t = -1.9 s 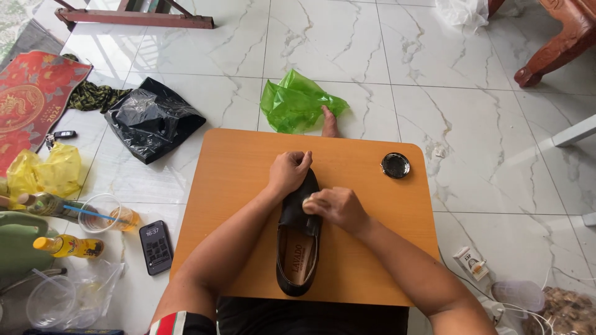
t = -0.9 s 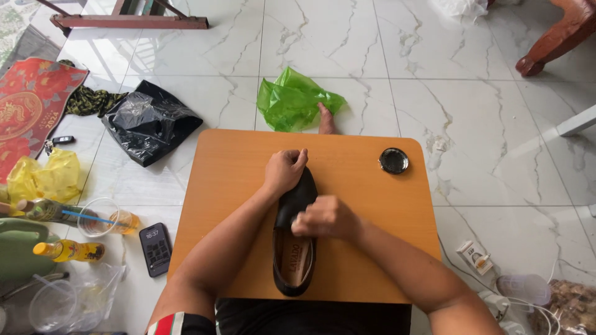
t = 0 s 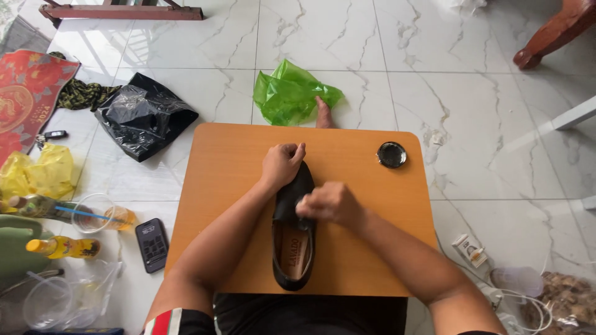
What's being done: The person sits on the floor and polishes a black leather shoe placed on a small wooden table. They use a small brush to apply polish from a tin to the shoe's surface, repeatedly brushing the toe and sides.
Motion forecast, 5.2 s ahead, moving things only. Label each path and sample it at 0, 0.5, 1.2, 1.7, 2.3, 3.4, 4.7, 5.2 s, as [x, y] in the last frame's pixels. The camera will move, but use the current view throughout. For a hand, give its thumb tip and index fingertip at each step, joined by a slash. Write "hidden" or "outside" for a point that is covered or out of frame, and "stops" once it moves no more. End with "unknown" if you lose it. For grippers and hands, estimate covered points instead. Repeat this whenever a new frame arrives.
small wooden shoe brush: [303, 207] [298, 211] [296, 211] [304, 203] [300, 210] [294, 217] [305, 210] [292, 224]
right hand: [299, 209]/[309, 206] [297, 212]/[302, 206] [296, 212]/[299, 207] [302, 205]/[306, 200] [297, 212]/[304, 207] [292, 217]/[298, 211] [300, 215]/[304, 206] [293, 224]/[298, 218]

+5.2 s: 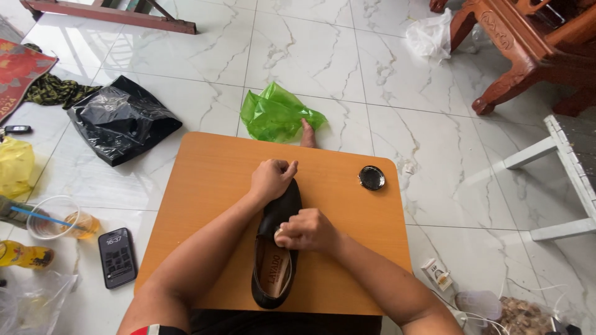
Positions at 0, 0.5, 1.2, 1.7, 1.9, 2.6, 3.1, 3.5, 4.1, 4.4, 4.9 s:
small wooden shoe brush: [280, 235] [291, 223] [280, 237] [301, 211] [281, 234] [287, 227] [287, 223] [297, 196] [283, 231] [293, 203] [292, 221]
right hand: [281, 236]/[286, 230] [291, 227]/[294, 219] [283, 234]/[285, 230] [298, 215]/[299, 210] [281, 239]/[281, 230] [289, 223]/[292, 220] [285, 223]/[289, 218] [294, 197]/[297, 195] [281, 222]/[284, 220] [293, 199]/[298, 200] [294, 208]/[301, 211]

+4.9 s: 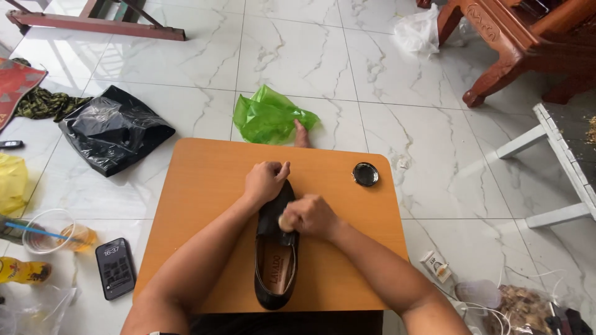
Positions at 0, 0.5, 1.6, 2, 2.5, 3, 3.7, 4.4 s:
small wooden shoe brush: [286, 222] [290, 230] [292, 228] [285, 233] [280, 237] [291, 224] [277, 240] [282, 232]
right hand: [287, 210]/[294, 213] [290, 218]/[300, 223] [290, 224]/[301, 220] [285, 229]/[297, 223] [278, 231]/[291, 228] [286, 222]/[299, 219] [276, 234]/[289, 229] [278, 228]/[293, 223]

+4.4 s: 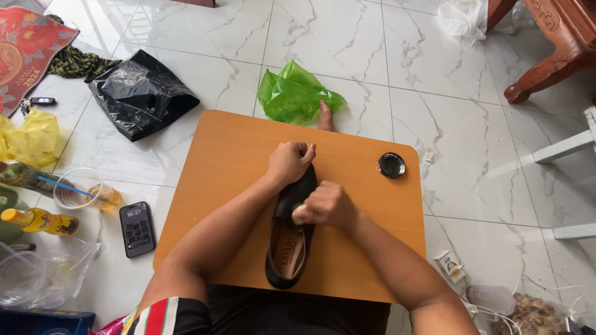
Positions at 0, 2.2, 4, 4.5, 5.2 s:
small wooden shoe brush: [301, 214] [330, 189] stops

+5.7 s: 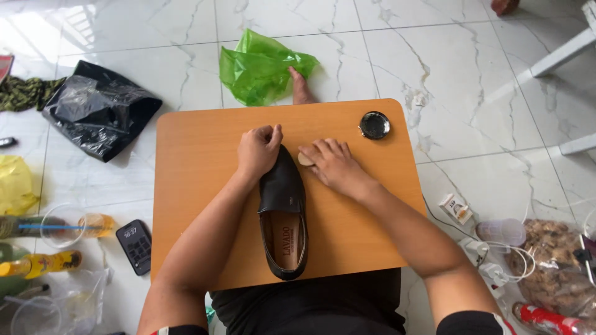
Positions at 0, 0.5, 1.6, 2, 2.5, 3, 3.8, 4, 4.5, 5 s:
small wooden shoe brush: [307, 158] [290, 185] [296, 202] [292, 192] [290, 188] [286, 211] [311, 154] stops
right hand: [311, 171]/[304, 148] [285, 184]/[282, 172] [290, 193]/[298, 194] [286, 191]/[297, 191] [284, 189]/[297, 191] [279, 202]/[293, 204] [307, 148]/[315, 151] stops

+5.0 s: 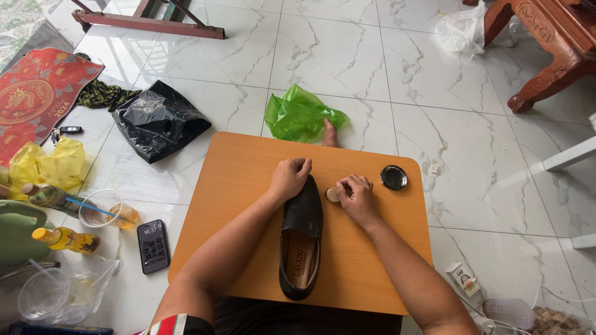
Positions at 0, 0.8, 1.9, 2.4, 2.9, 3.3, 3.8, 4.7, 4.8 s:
small wooden shoe brush: [334, 194] [335, 195] [334, 200] [314, 219] [309, 216] [312, 209] [312, 219] [309, 219] [307, 220]
right hand: [337, 183]/[339, 187] [339, 186]/[340, 189] [338, 211]/[331, 192] [324, 216]/[310, 206] [313, 223]/[307, 205] [316, 218]/[311, 204] [314, 222]/[308, 208] stops

